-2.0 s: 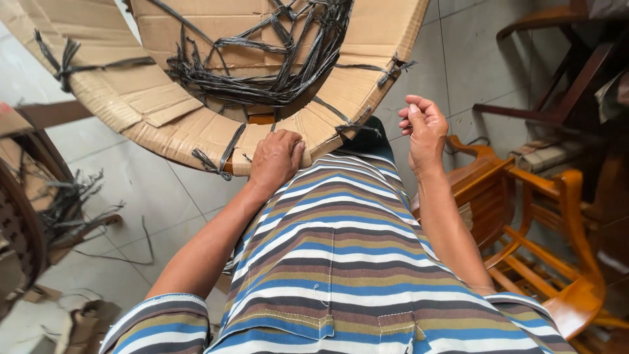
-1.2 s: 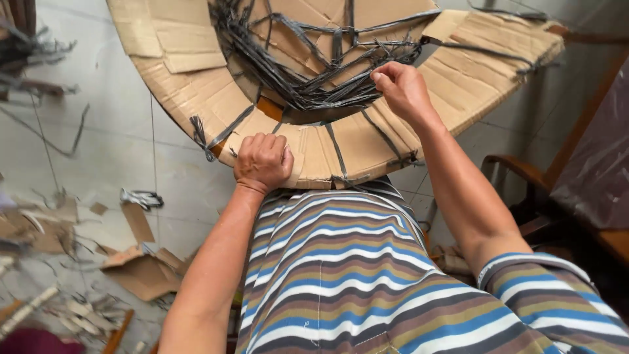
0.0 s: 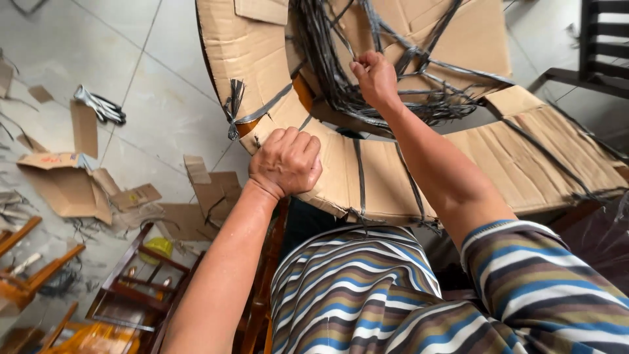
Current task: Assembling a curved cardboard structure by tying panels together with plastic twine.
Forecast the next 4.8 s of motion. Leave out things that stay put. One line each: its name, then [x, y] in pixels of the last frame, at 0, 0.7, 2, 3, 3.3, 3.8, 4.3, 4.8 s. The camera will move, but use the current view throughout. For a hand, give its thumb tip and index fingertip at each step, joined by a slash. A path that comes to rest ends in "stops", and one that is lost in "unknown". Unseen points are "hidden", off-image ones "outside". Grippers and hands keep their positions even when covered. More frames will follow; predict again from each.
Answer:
cardboard-wrapped curved chair: [378, 88] [378, 88] [378, 88] [378, 88] [378, 88] [378, 88] [389, 94] [382, 51]
strand of dark plastic twine: [349, 51] [621, 214] [403, 258] [428, 249] outside [412, 309] [444, 344] [441, 253]
left hand: [311, 154]/[308, 152] [312, 149]/[308, 145] [390, 181]/[397, 190] [345, 163]/[344, 146] outside/[460, 353] [437, 278]/[452, 276] [436, 272]/[433, 245] [453, 207]/[444, 190]
right hand: [354, 64]/[360, 68] [609, 218]/[592, 214] [417, 287]/[404, 293] outside/[508, 352] outside [425, 322]/[410, 307] outside [478, 239]/[478, 235]

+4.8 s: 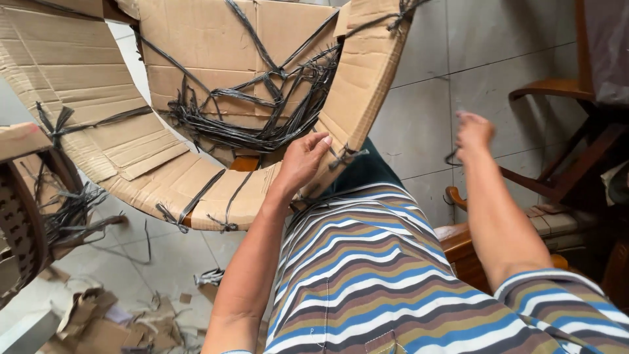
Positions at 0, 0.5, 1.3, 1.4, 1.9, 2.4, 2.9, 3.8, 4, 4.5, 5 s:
cardboard-wrapped curved chair: [231, 113] [240, 117] [254, 116] [253, 109] [241, 121] stops
strand of dark plastic twine: [452, 157] hidden hidden hidden [369, 92] [374, 91] [368, 94] [367, 88] [364, 85] [360, 81] [366, 103]
left hand: [332, 140]/[329, 134] [319, 109]/[315, 113] [327, 69]/[334, 74] [324, 63]/[330, 69] [353, 75]/[356, 87] [377, 92]/[382, 87] [380, 99]/[374, 111] [373, 91]/[370, 104] [371, 88]/[367, 102] [361, 71]/[363, 91] [369, 103]/[365, 97]
right hand: [464, 116]/[461, 113] [373, 86]/[372, 87] [373, 110]/[374, 108] [373, 108]/[374, 105] [400, 104]/[394, 114] [388, 100]/[390, 107] [389, 78]/[384, 73] [377, 107]/[371, 80] [375, 101]/[370, 75] [370, 99]/[367, 95] [375, 95]/[375, 101]

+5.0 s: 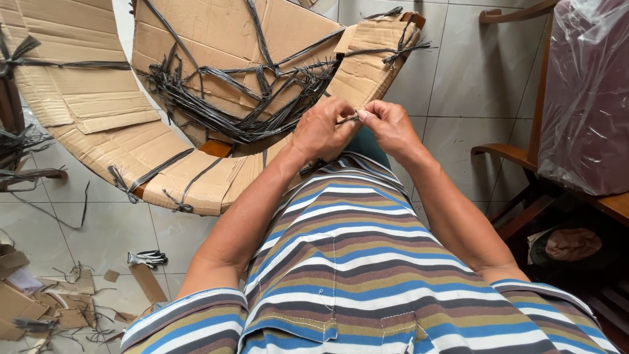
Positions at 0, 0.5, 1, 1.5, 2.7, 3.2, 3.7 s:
strand of dark plastic twine: [350, 118] [357, 112] [371, 118] [368, 118] [359, 105] [357, 103] [362, 101]
left hand: [353, 119]/[351, 112] [349, 113]/[339, 120] [362, 97]/[366, 109] [350, 95]/[358, 110] [362, 104]/[360, 105] [359, 101]/[359, 101] [358, 111]/[355, 90]
right hand: [360, 113]/[359, 118] [374, 110]/[377, 121] [391, 122]/[386, 134] [395, 119]/[389, 134] [369, 109]/[371, 110] [364, 111]/[361, 107] [365, 105]/[368, 108]

